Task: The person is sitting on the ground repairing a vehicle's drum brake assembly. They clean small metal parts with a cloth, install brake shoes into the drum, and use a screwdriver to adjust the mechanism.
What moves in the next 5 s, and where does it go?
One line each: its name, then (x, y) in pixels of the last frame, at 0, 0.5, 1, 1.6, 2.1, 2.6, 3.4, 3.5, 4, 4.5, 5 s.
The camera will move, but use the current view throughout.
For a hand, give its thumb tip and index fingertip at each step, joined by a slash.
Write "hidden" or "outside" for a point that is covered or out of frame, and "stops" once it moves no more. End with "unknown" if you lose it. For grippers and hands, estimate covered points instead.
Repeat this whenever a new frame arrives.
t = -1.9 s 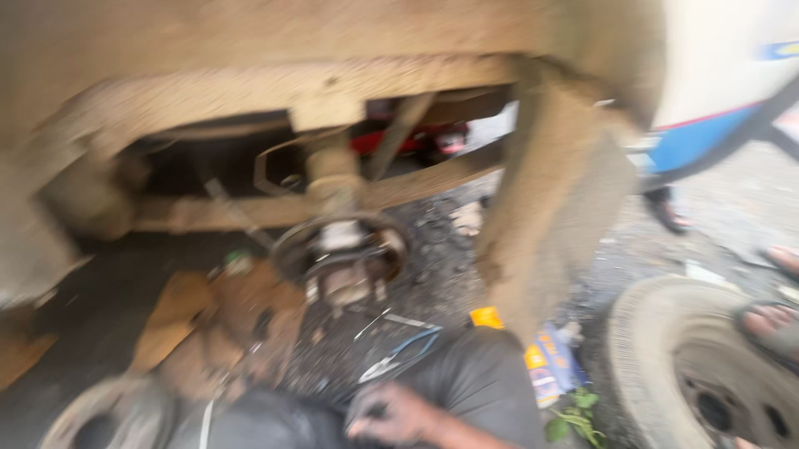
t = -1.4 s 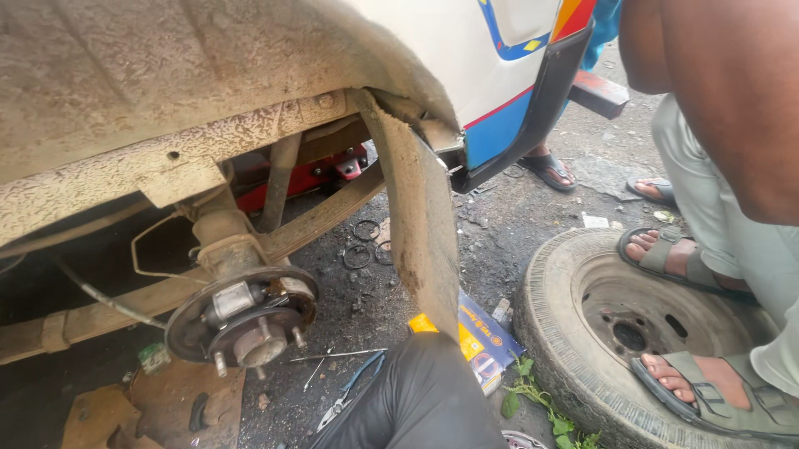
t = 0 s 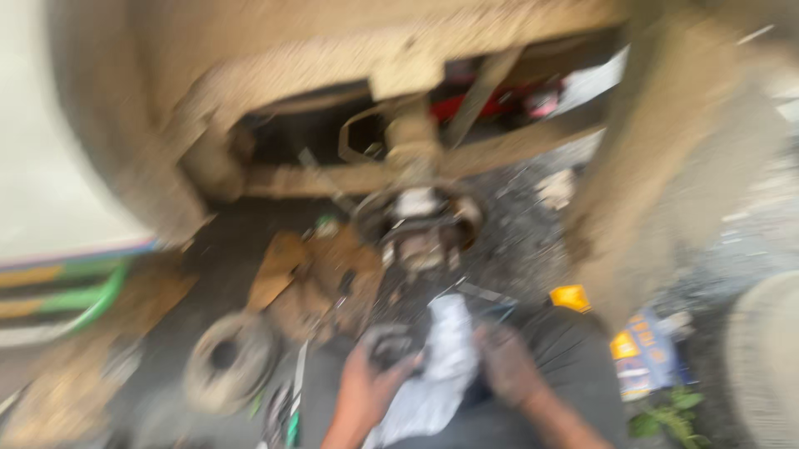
pale blue-white cloth rag: (437, 368) (437, 376) (438, 384) (420, 403) (471, 377) (463, 376) (477, 374) (494, 369) (461, 376) (457, 381) (461, 388)
small dark metal brake clip: hidden hidden hidden (420, 382) (427, 387) (430, 381) (428, 376) (428, 375) (426, 371) (431, 381) (437, 387)
left hand: (421, 363)/(408, 336) (436, 332)/(417, 302) (426, 392)/(416, 360) (412, 382)/(411, 366) (422, 392)/(421, 368) (432, 390)/(429, 371) (446, 388)/(444, 375) (424, 383)/(422, 372) (426, 389)/(414, 352) (431, 395)/(432, 366) (432, 393)/(440, 369)
right hand: (470, 332)/(451, 330) (547, 90)/(528, 92) (467, 339)/(467, 340) (439, 399)/(429, 368) (503, 355)/(488, 337) (458, 404)/(440, 383) (501, 377)/(493, 367) (541, 339)/(537, 329) (466, 374)/(458, 362) (456, 384)/(449, 364) (461, 390)/(453, 378)

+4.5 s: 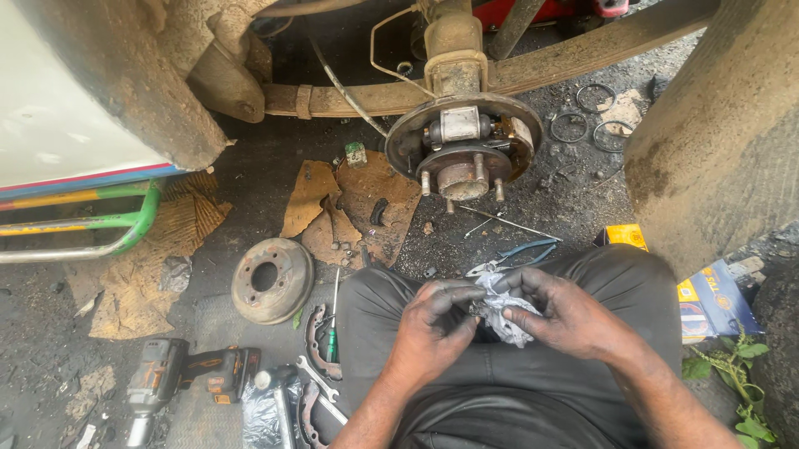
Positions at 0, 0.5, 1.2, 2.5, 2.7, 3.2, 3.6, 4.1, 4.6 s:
pale blue-white cloth rag: (504, 309) (509, 317) (502, 316) (494, 321) (499, 320) (501, 321) (493, 323) (492, 318) (497, 325)
small dark metal brake clip: (477, 307) (483, 313) (481, 323) (459, 326) (456, 326) (455, 327) (451, 333) (447, 333) (439, 333)
left hand: (476, 320)/(480, 292) (477, 319)/(488, 296) (479, 336)/(482, 306) (466, 346)/(462, 318) (464, 344)/(457, 315) (464, 341)/(457, 314) (469, 351)/(461, 324) (456, 344)/(448, 318) (450, 339)/(440, 315)
right hand: (504, 313)/(498, 291) (509, 319)/(501, 306) (495, 326)/(489, 309) (488, 321)/(482, 306) (486, 321)/(485, 305) (492, 327)/(494, 314) (489, 334)/(489, 322) (481, 348)/(481, 328) (484, 339)/(477, 324)

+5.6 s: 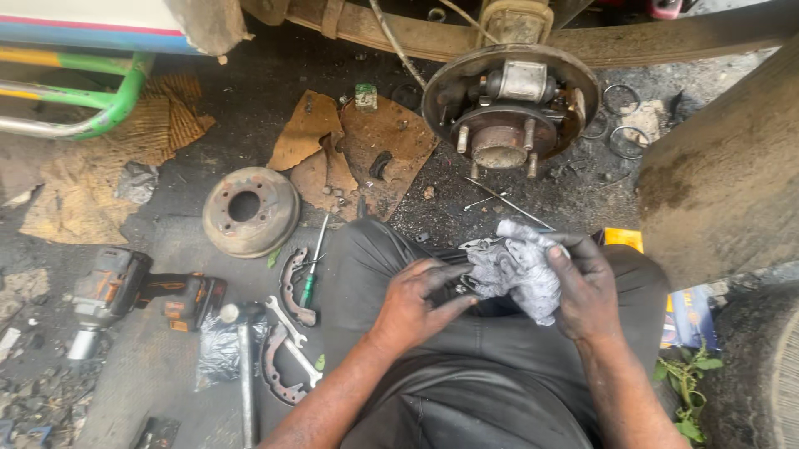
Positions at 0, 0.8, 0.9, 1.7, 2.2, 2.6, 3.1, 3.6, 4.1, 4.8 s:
pale blue-white cloth rag: (518, 269) (512, 278) (506, 279) (475, 275) (501, 284) stops
small dark metal brake clip: (466, 286) (468, 285) (466, 283) (448, 271) (530, 209) (547, 190) (543, 161) (546, 153) stops
left hand: (471, 304)/(464, 268) (476, 307)/(470, 268) (474, 304)/(468, 264) (437, 245)/(458, 261) (518, 192)/(527, 217) (530, 192)/(536, 194) (536, 167)/(536, 165) (538, 160)/(538, 157) stops
right hand: (551, 250)/(548, 239) (537, 256)/(529, 243) (528, 273)/(520, 253) (471, 304)/(478, 291) (542, 223)/(542, 191) (563, 193)/(566, 174) (553, 166)/(562, 146) (554, 166)/(555, 152) (556, 165)/(557, 150) (556, 162)/(565, 147)

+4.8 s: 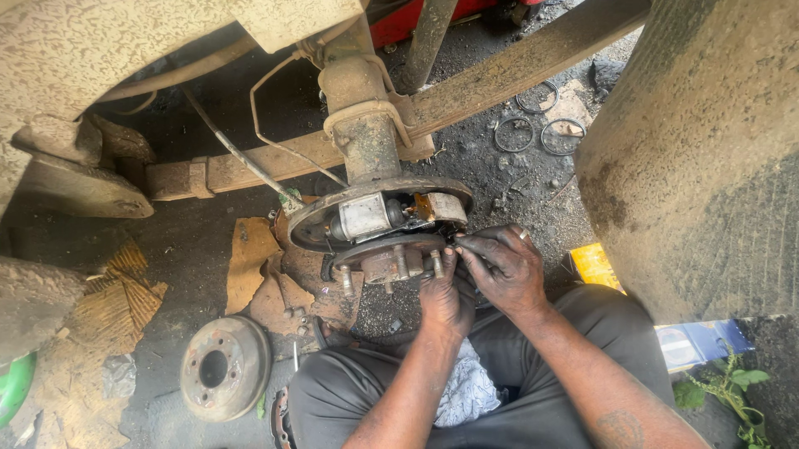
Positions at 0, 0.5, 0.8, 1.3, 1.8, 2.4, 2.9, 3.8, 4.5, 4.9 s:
left hand: (450, 252)/(447, 244) (452, 253)/(448, 245) (454, 253)/(451, 247) (463, 254)/(452, 242) (462, 256)/(464, 254) (459, 252)/(463, 250) (461, 253)/(460, 250) (463, 251)/(466, 248) (456, 252)/(448, 246) (458, 250)/(461, 248)
right hand: (463, 253)/(464, 239) (461, 252)/(465, 238) (460, 252)/(467, 239) (484, 221)/(462, 192) (481, 241)/(462, 199) (474, 243)/(457, 195) (477, 251)/(460, 198) (479, 239)/(451, 198) (478, 238)/(458, 190) (466, 248)/(455, 199)

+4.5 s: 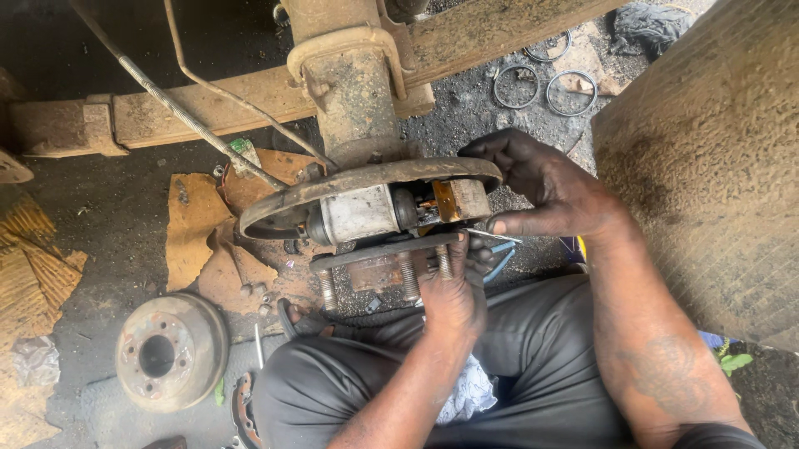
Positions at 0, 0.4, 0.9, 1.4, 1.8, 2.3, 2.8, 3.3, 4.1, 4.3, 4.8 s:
green-handled screwdriver: (260, 349) (260, 349) (260, 349) (260, 349) (260, 349) (260, 349) (260, 349) (257, 375) (191, 448) outside (472, 370)
left hand: (462, 236)/(450, 226) (464, 234)/(467, 231) (457, 230)/(463, 227) (457, 222)/(463, 220) (459, 223)/(454, 214) (432, 298)/(412, 281) outside (260, 411)/(261, 405) outside outside (461, 424)/(468, 388)
right hand: (501, 230)/(474, 160) (477, 234)/(467, 171) (471, 232)/(472, 158) (470, 225)/(481, 149) (474, 228)/(477, 147) (480, 218)/(490, 150) unknown

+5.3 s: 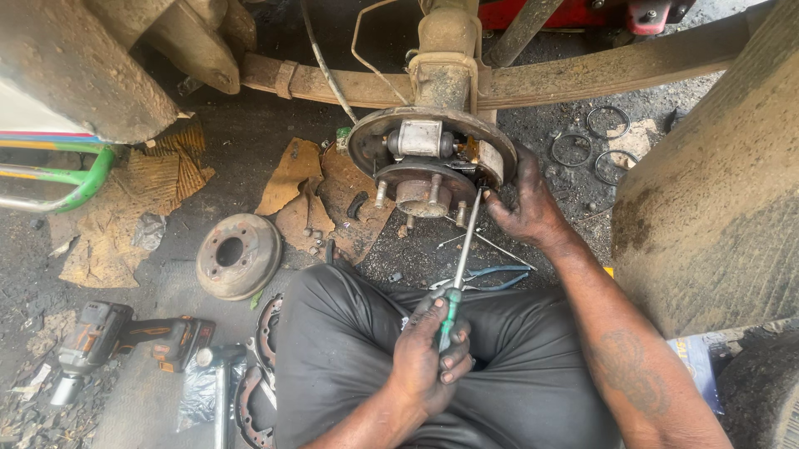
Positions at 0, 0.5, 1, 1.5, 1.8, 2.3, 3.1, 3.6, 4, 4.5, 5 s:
right hand: (488, 196)/(509, 140) (489, 206)/(495, 154) (487, 204)/(487, 156) (486, 206)/(488, 148) (487, 209)/(492, 147) (483, 219)/(492, 139) (483, 222)/(492, 147) (478, 212)/(491, 151) (458, 211)/(477, 146) (462, 199)/(485, 148) (464, 201)/(494, 150)

